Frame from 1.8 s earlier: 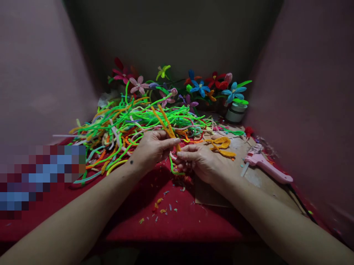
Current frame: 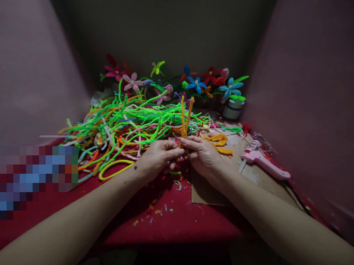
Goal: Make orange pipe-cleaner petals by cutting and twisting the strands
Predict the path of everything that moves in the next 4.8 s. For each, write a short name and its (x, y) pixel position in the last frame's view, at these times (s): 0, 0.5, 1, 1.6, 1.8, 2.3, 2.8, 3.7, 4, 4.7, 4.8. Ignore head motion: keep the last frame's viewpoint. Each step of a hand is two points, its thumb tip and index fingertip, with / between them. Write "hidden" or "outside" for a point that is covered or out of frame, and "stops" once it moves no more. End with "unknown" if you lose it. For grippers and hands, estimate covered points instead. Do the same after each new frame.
orange pipe-cleaner piece: (184, 132) (184, 131) (183, 132) (177, 138) (176, 138) (177, 137) (177, 136) (175, 133) stops
left hand: (186, 151)/(180, 158) (183, 153)/(184, 155) (184, 153)/(182, 158) (178, 142)/(176, 140) (179, 142)/(174, 141) (179, 143)/(177, 140) (178, 142)/(176, 139) (176, 140)/(178, 139) (176, 142)/(179, 141) (178, 145)/(179, 146) (176, 146)/(179, 147)
right hand: (181, 141)/(182, 141) (182, 141)/(185, 141) (181, 142)/(184, 141) (177, 148)/(181, 152) (176, 149)/(182, 154) (178, 149)/(182, 151) (178, 149)/(183, 152) (179, 149)/(184, 150) (180, 149)/(185, 151) (181, 153)/(184, 153) (181, 154)/(184, 153)

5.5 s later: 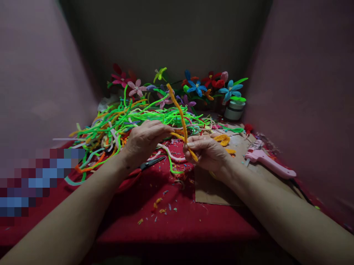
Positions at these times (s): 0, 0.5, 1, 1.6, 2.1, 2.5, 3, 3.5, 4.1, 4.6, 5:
orange pipe-cleaner piece: (185, 130) (177, 132) (173, 139) (165, 156) (169, 144) (174, 136) (174, 132) (173, 139) (176, 138) (174, 140) (179, 154)
left hand: (172, 135)/(175, 136) (178, 140)/(180, 139) (177, 149)/(178, 151) (177, 150)/(173, 156) (180, 146)/(178, 146) (179, 149)/(174, 154) (177, 140)/(174, 145) (176, 144)/(172, 150) (178, 142)/(178, 144) (175, 149)/(169, 156) (179, 154)/(173, 161)
right hand: (189, 148)/(190, 146) (184, 150)/(187, 150) (180, 154)/(185, 156) (183, 152)/(180, 159) (180, 150)/(184, 152) (180, 155)/(182, 158) (178, 150)/(183, 156) (179, 151)/(182, 158) (177, 149)/(186, 155) (178, 153)/(179, 160) (180, 145)/(176, 148)

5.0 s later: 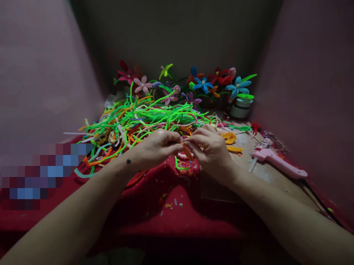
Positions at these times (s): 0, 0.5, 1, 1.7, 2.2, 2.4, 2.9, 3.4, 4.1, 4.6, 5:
orange pipe-cleaner piece: (186, 149) (187, 151) (182, 157) (189, 152) (188, 156) (186, 157) (186, 164) (190, 136) (192, 141) (188, 139) (189, 140)
left hand: (186, 149)/(179, 156) (183, 143)/(182, 148) (185, 143)/(184, 147) (187, 136)/(186, 140) (187, 138)/(183, 148) (187, 137)/(181, 147) (186, 140)/(187, 148) (193, 140)/(193, 145) (196, 147)/(188, 156) (193, 145)/(188, 152) (191, 146)/(188, 153)
right hand: (187, 141)/(183, 143) (183, 148)/(186, 155) (181, 146)/(184, 152) (180, 148)/(183, 156) (178, 150)/(185, 161) (182, 146)/(182, 157) (178, 151)/(180, 157) (186, 138)/(187, 139) (195, 130)/(195, 133) (189, 135)/(194, 140) (193, 135)/(192, 131)

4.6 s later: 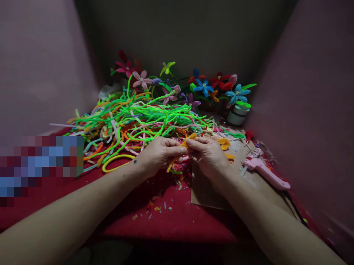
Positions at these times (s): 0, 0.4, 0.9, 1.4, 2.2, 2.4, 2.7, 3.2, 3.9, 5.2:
orange pipe-cleaner piece: (184, 145) (185, 146) (183, 145) (185, 149) (190, 144) (190, 144) (191, 144) (188, 146) (185, 147) (187, 147)
left hand: (188, 151)/(182, 158) (187, 152)/(182, 158) (187, 151)/(179, 158) (189, 148)/(184, 158) (186, 149)/(191, 147) (185, 149)/(195, 146) (188, 150)/(198, 144) (184, 147)/(186, 148) (181, 148)/(181, 145) (182, 151)/(182, 147)
right hand: (185, 141)/(190, 146) (190, 142)/(189, 136) (186, 141)/(186, 143) (188, 140)/(190, 143) (192, 138)/(195, 141) (192, 138)/(195, 141) (192, 138)/(194, 142) (187, 144)/(190, 147) (181, 150)/(183, 151) (185, 145)/(186, 148)

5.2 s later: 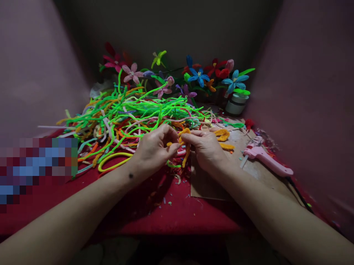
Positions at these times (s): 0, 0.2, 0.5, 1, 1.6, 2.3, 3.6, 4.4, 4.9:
left hand: (178, 144)/(178, 141) (182, 142)/(183, 139) (179, 138)/(179, 141) (174, 142)/(173, 148) (181, 141)/(178, 126) (184, 142)/(177, 132) (185, 140)/(180, 148) (181, 139)/(177, 142) (184, 145)/(178, 150)
right hand: (181, 138)/(182, 141) (184, 136)/(185, 137) (181, 136)/(183, 137) (182, 142)/(186, 145) (180, 139)/(183, 143) (180, 139)/(182, 142) (184, 134)/(186, 136) (180, 134)/(180, 136) (183, 129)/(183, 137)

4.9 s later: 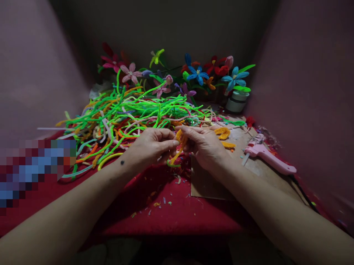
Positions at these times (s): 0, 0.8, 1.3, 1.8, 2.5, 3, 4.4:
orange pipe-cleaner piece: (180, 141) (180, 138) (177, 130) (181, 129) (182, 126) (181, 130) (184, 134)
left hand: (183, 144)/(177, 149) (180, 139)/(178, 146) (175, 136)/(173, 137) (178, 141)/(179, 140) (179, 137)/(183, 129) (182, 140)/(180, 141) (181, 139)/(182, 138)
right hand: (181, 128)/(182, 136) (181, 129)/(182, 134) (171, 144)/(174, 142) (181, 133)/(185, 136) (181, 129)/(185, 138) (184, 122)/(184, 132) (188, 124)/(190, 130)

